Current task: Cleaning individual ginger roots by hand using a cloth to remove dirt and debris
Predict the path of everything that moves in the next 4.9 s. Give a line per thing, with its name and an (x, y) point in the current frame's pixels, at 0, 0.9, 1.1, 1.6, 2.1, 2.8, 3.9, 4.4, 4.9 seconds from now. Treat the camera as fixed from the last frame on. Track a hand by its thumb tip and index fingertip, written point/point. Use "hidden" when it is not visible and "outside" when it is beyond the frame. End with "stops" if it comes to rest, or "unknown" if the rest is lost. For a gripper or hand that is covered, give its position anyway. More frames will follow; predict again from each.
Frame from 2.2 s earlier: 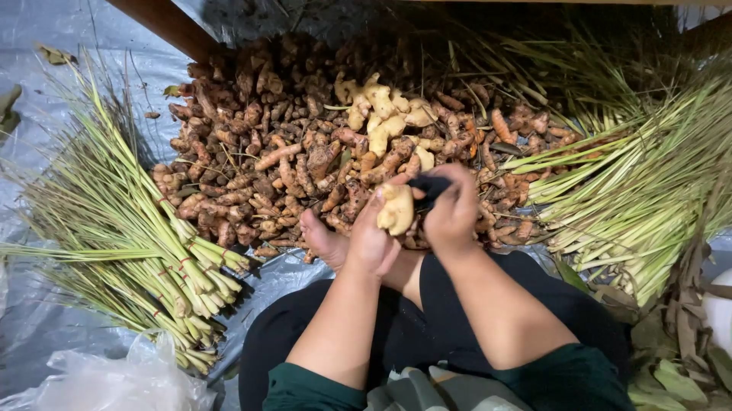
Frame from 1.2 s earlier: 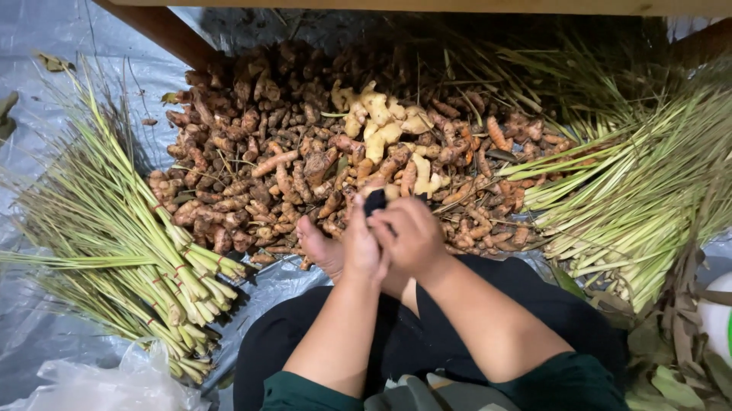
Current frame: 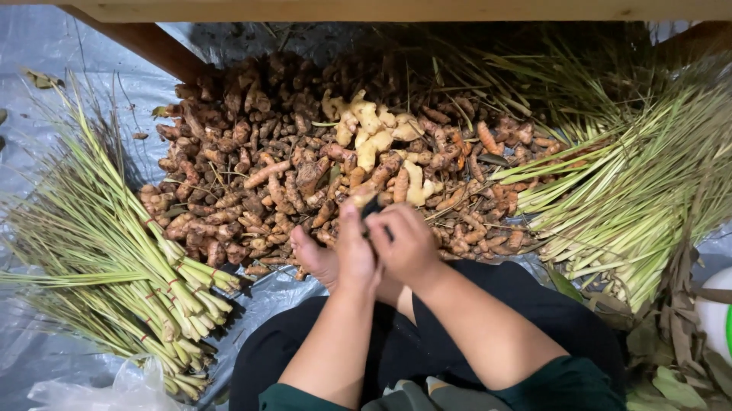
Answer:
black cloth: (373, 210) (368, 216) (387, 200) (392, 194) (374, 204) (375, 202) (387, 213) (379, 222) (411, 206)
plump pale ginger root: (363, 199) (366, 200) (387, 219) (386, 221) (375, 228) (383, 227) (352, 222) (344, 218) (354, 210)
left hand: (351, 201)/(367, 188) (345, 202)/(361, 185) (380, 209)/(388, 197) (374, 210)/(386, 197) (357, 206)/(368, 198) (370, 204)/(377, 202) (335, 197)/(346, 202) (320, 200)/(335, 192) (324, 200)/(340, 191)
right hand: (372, 218)/(373, 222) (363, 226)/(366, 226) (396, 195)/(396, 200) (399, 188)/(398, 196) (377, 211)/(378, 210) (390, 199)/(371, 191) (378, 206)/(378, 202) (371, 217)/(370, 212) (415, 188)/(409, 174)

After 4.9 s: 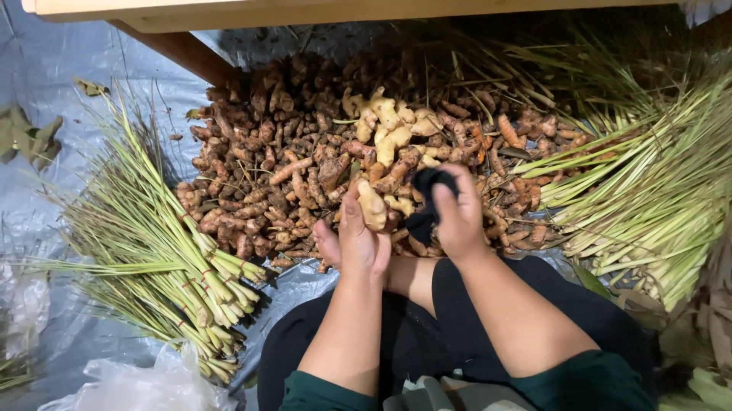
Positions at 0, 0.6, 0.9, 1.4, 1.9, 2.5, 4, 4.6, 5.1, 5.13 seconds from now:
black cloth: (428, 201) (396, 210) (427, 204) (399, 214) (415, 204) (427, 199) (417, 219) stops
plump pale ginger root: (372, 205) (393, 219) (391, 214) (384, 212) (380, 214) (394, 223) (382, 219) (393, 225) stops
left hand: (342, 195)/(359, 187) (387, 208)/(397, 200) (391, 206)/(376, 194) (382, 204)/(385, 200) (357, 198)/(373, 188) (377, 196)/(406, 211) (367, 197)/(383, 207) (380, 202)/(390, 209) stops
right hand: (432, 183)/(426, 169) (413, 202)/(407, 208) (440, 172)/(437, 175) (401, 206)/(399, 206) (437, 173)/(419, 177) (455, 173)/(438, 174) (404, 215)/(406, 220) (406, 209)/(402, 215) (402, 214)/(402, 215) (402, 215)/(402, 215)

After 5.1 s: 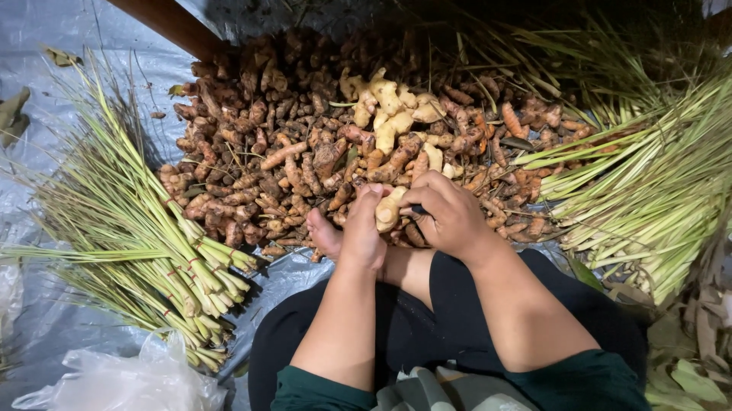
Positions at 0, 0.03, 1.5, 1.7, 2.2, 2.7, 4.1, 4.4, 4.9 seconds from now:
black cloth: (417, 210) (418, 210) (428, 201) (393, 202) (387, 181) (407, 193) (482, 312) (455, 335) (464, 344)
plump pale ginger root: (389, 209) (389, 209) (395, 207) (390, 217) (380, 182) (378, 150) (388, 267) (424, 268) (426, 266)
left hand: (375, 186)/(389, 190) (376, 187)/(389, 191) (357, 182)/(395, 193) (379, 179)/(392, 191) (356, 167)/(382, 171) (376, 150)/(385, 131) (397, 277)/(370, 258) (436, 284)/(425, 259) (442, 283)/(426, 258)
right hand: (403, 204)/(402, 204) (402, 204)/(402, 204) (449, 170)/(424, 168) (404, 186)/(385, 181) (385, 183)/(390, 158) (401, 192)/(400, 165) (475, 299)/(483, 293) (449, 313)/(462, 310) (467, 316)/(464, 320)

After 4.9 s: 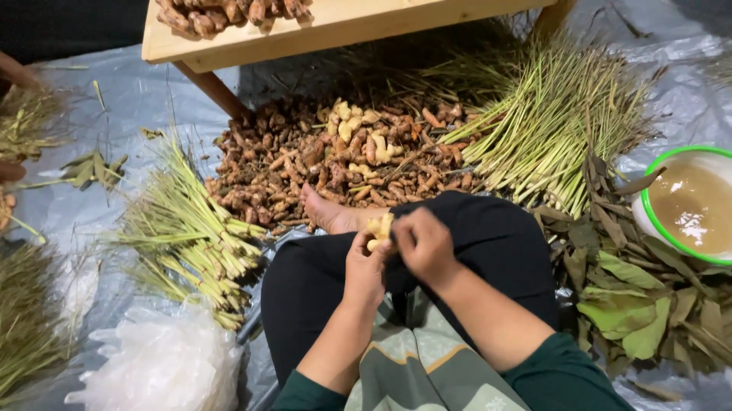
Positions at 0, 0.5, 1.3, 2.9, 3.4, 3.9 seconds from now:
black cloth: (403, 251) (414, 221) (444, 195) (526, 27) (526, 28) (469, 106)
plump pale ginger root: (380, 229) (375, 211) (440, 158) outside outside hidden
left hand: (393, 241)/(379, 225) (374, 217)/(373, 208) (383, 194)/(386, 199) unknown
right hand: (397, 222)/(398, 232) (423, 204)/(421, 204) (448, 158)/(455, 159) outside outside (488, 91)/(489, 103)

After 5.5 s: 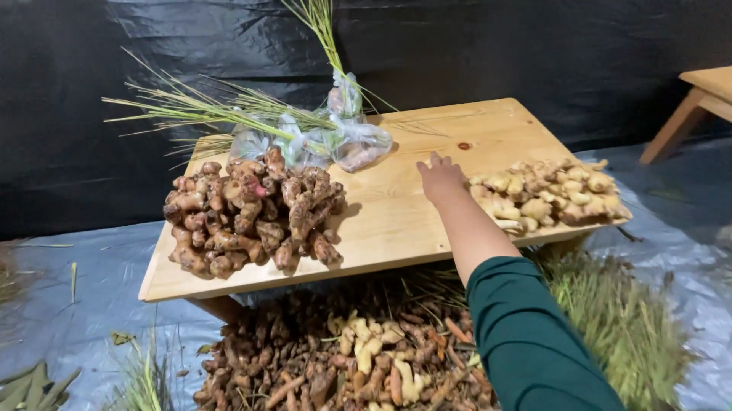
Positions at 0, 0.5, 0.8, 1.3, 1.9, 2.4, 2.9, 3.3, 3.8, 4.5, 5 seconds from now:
slender pale ginger root: (383, 380) (383, 380) (383, 380) (383, 380) (383, 380) (383, 380) (376, 408) outside outside outside outside
right hand: (430, 177)/(418, 165) (479, 146)/(483, 150) (457, 149)/(473, 136) outside outside outside/(464, 379) outside/(453, 385) (471, 408)/(464, 398) outside outside outside

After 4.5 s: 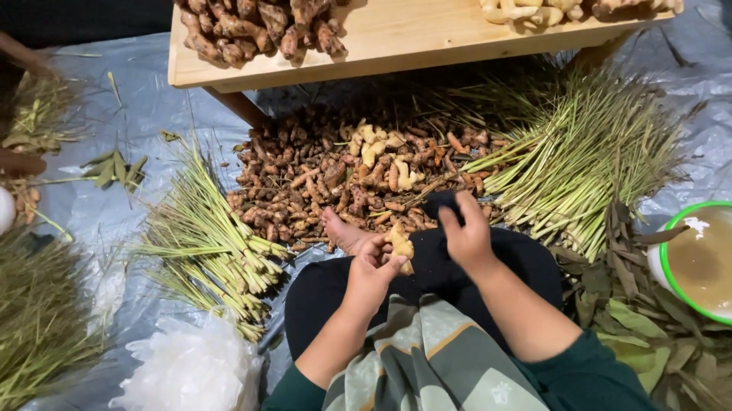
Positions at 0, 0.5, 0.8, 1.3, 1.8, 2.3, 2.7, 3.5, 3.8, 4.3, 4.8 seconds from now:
black cloth: (444, 208) (405, 256) (429, 228) (431, 227) (397, 256) (410, 279) (426, 299) (412, 311) (423, 294) (427, 262) (422, 207)
slender pale ginger root: (400, 244) (403, 237) (400, 251) (402, 253) (388, 242) (374, 272) (369, 308) (382, 361) (397, 359) (395, 282) (364, 248)
left hand: (405, 257)/(391, 235) (399, 260)/(396, 245) (401, 262)/(394, 244) (400, 263)/(396, 246) (395, 269)/(383, 246) (376, 275)/(371, 255) (375, 297)/(367, 287) (400, 347)/(383, 337) (397, 345)/(392, 343) (401, 273)/(386, 253) (337, 213)/(353, 205)
right hand: (438, 207)/(444, 195) (418, 252)/(410, 249) (434, 217)/(430, 212) (438, 204)/(438, 207) (399, 265)/(395, 256) (411, 281)/(404, 276) (432, 288)/(419, 282) (419, 308)/(403, 299) (432, 305)/(419, 286) (437, 250)/(434, 250) (424, 206)/(422, 193)

